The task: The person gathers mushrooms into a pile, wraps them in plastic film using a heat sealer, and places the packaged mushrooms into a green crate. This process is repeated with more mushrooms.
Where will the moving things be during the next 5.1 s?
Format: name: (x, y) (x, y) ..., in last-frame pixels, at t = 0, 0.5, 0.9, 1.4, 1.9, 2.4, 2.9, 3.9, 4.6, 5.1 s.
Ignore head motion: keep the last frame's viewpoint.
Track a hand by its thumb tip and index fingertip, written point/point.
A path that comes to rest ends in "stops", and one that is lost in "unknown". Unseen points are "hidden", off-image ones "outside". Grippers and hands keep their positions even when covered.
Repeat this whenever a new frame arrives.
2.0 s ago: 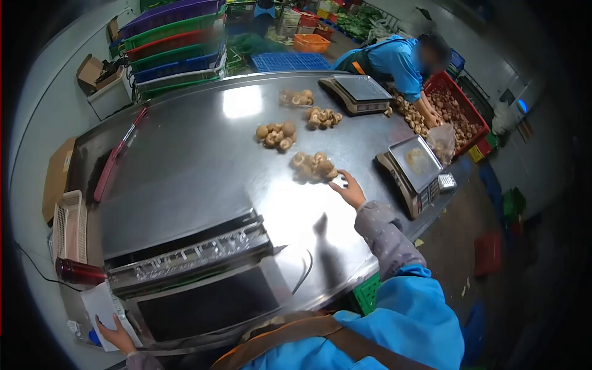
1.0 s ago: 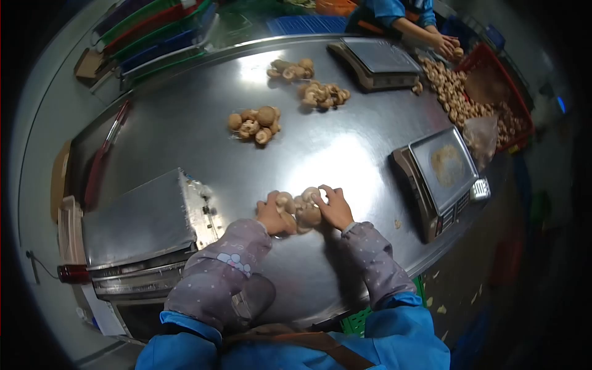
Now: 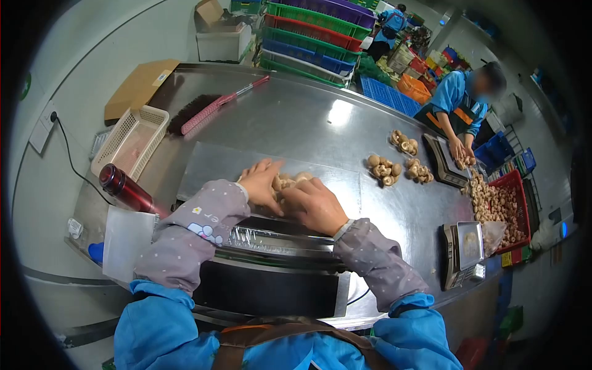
clear tray of mushrooms: (282, 190) (289, 193) (300, 197) (297, 196) (289, 194) (289, 194) (290, 202) (282, 301) outside outside
clear plastic film: (268, 242) (268, 242) (268, 242) (268, 242) (282, 244) (285, 176) (288, 207) (274, 241) stops
left hand: (277, 212)/(278, 159) (287, 211)/(288, 173) (286, 213)/(290, 176) (286, 208)/(291, 170) (218, 228)/(237, 226) (197, 130)/(212, 126) (262, 170)/(261, 190) (221, 279)/(215, 288) (316, 360)/(332, 361) outside
right hand: (294, 215)/(289, 191) (288, 207)/(291, 185) (320, 178)/(319, 175) (306, 194)/(317, 170) (347, 245)/(340, 239) (402, 154)/(395, 160) (321, 181)/(320, 204) (332, 280)/(333, 289) outside/(270, 348) outside

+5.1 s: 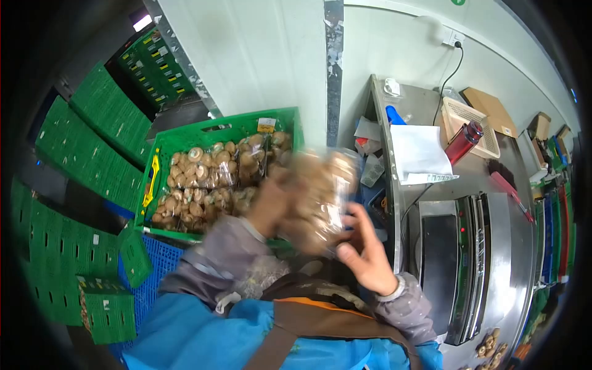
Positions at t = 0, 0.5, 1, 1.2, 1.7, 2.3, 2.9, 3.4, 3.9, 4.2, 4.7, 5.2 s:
clear tray of mushrooms: hidden hidden outside outside outside (475, 369) (504, 269) (507, 268) (502, 270) (502, 273) (439, 293) (442, 289)
clear plastic film: (473, 274) (473, 274) (473, 274) (473, 274) (473, 274) (473, 274) (473, 274) (477, 277) (490, 273) (490, 276) (476, 272) (476, 272)
left hand: (306, 189)/(299, 175) (269, 135)/(275, 126) (452, 195)/(455, 176) (499, 310)/(509, 296) outside/(456, 358) (465, 364)/(487, 344) (497, 250)/(507, 239) (487, 229)/(485, 235) (509, 243)/(507, 243) (510, 246)/(502, 254) (451, 262)/(438, 260) (456, 241)/(447, 244)
right hand: (343, 249)/(355, 212) (360, 273)/(370, 259) outside outside outside outside (500, 302)/(501, 301) (478, 327)/(477, 330) (506, 286)/(506, 286) (504, 291)/(491, 294) (457, 307)/(439, 327) (447, 331)/(442, 330)

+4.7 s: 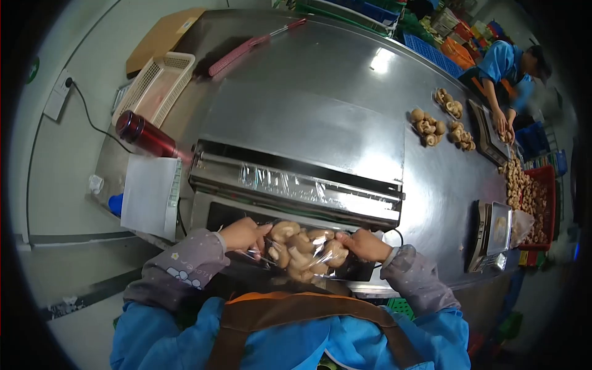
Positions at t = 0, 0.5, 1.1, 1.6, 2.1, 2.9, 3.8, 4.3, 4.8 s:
clear tray of mushrooms: (305, 251) (301, 251) (300, 311) (288, 334) (191, 362) outside (188, 362) hidden hidden
left hand: (269, 227)/(260, 247) (242, 220)/(242, 232) (302, 289)/(304, 285) (315, 321)/(340, 323) outside/(175, 349) outside outside/(176, 366) outside/(167, 360) (438, 242)/(442, 181)
right hand: (337, 235)/(354, 257) (367, 244)/(362, 251) (308, 289)/(297, 282) (295, 368)/(255, 310) outside/(187, 334) (210, 369)/(204, 368) outside/(205, 369) outside (421, 170)/(426, 154)

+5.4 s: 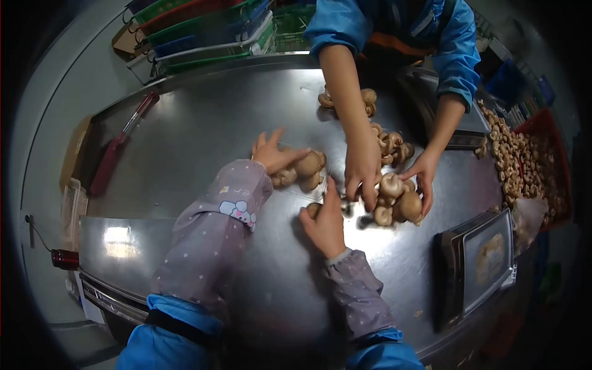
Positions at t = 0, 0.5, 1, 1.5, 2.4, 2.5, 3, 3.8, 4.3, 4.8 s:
clear tray of mushrooms: (298, 169) (322, 300) (325, 343) (326, 345) (115, 259) (117, 259) (109, 265) (102, 269) (110, 272) (109, 272)
single brown mushroom: (314, 211) (331, 326) hidden hidden outside outside outside hidden hidden hidden
left hand: (306, 152)/(279, 130) (327, 307)/(312, 288) (328, 351)/(317, 330) (326, 352)/(311, 326) (98, 255)/(104, 234) (99, 257)/(103, 236) (86, 254)/(89, 230) (103, 263)/(114, 244) (102, 263)/(110, 248) (95, 247)/(104, 239)
right hand: (306, 211)/(327, 183) (321, 327)/(345, 308) (326, 361)/(350, 345) (343, 358)/(356, 338) (112, 265)/(123, 240) (113, 258)/(125, 234) (290, 363)/(302, 348) (96, 297)/(85, 290) (117, 290)/(97, 274) (117, 298)/(94, 270)

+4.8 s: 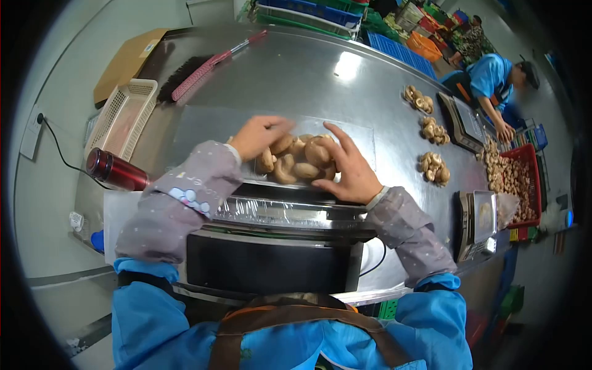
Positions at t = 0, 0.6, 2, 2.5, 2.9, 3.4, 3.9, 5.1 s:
clear tray of mushrooms: (296, 159) (301, 160) (285, 276) (281, 281) (296, 307) outside outside hidden
left hand: (287, 128)/(291, 126) (219, 207)/(229, 195) (246, 267)/(236, 273) (215, 252)/(214, 262) (266, 297)/(279, 286) outside/(320, 364) outside outside/(240, 361)
right hand: (321, 183)/(321, 144) (361, 214)/(361, 215) (324, 259)/(334, 268) (345, 254)/(348, 260) (298, 288)/(303, 284) outside outside (420, 210)/(425, 193)

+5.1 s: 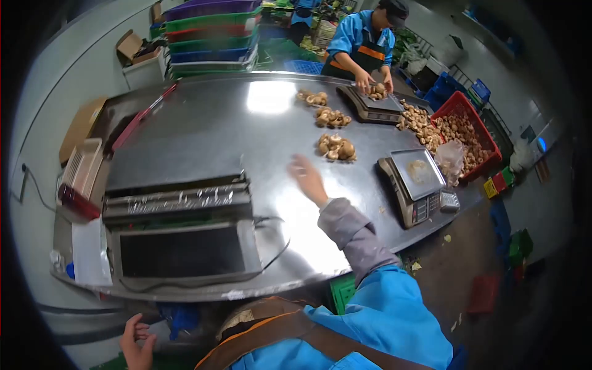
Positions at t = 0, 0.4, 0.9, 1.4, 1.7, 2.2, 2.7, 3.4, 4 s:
clear tray of mushrooms: (336, 148) (334, 147) (321, 211) (332, 212) (332, 214) (331, 211) (200, 149) (183, 162) (177, 166)
left hand: (151, 338)/(139, 317) (226, 246)/(225, 229) (315, 212)/(297, 191) (317, 213)/(316, 202) (316, 224)/(314, 206) (332, 225)/(311, 203) (186, 161)/(177, 133) (169, 167)/(162, 140) (174, 173)/(168, 147)
right hand: (285, 171)/(292, 158) (340, 133)/(343, 131) (328, 206)/(330, 190) (346, 215)/(347, 198) (329, 224)/(327, 205) (348, 219)/(346, 200) (220, 164)/(227, 143) (181, 152)/(168, 140) (175, 159)/(174, 145)

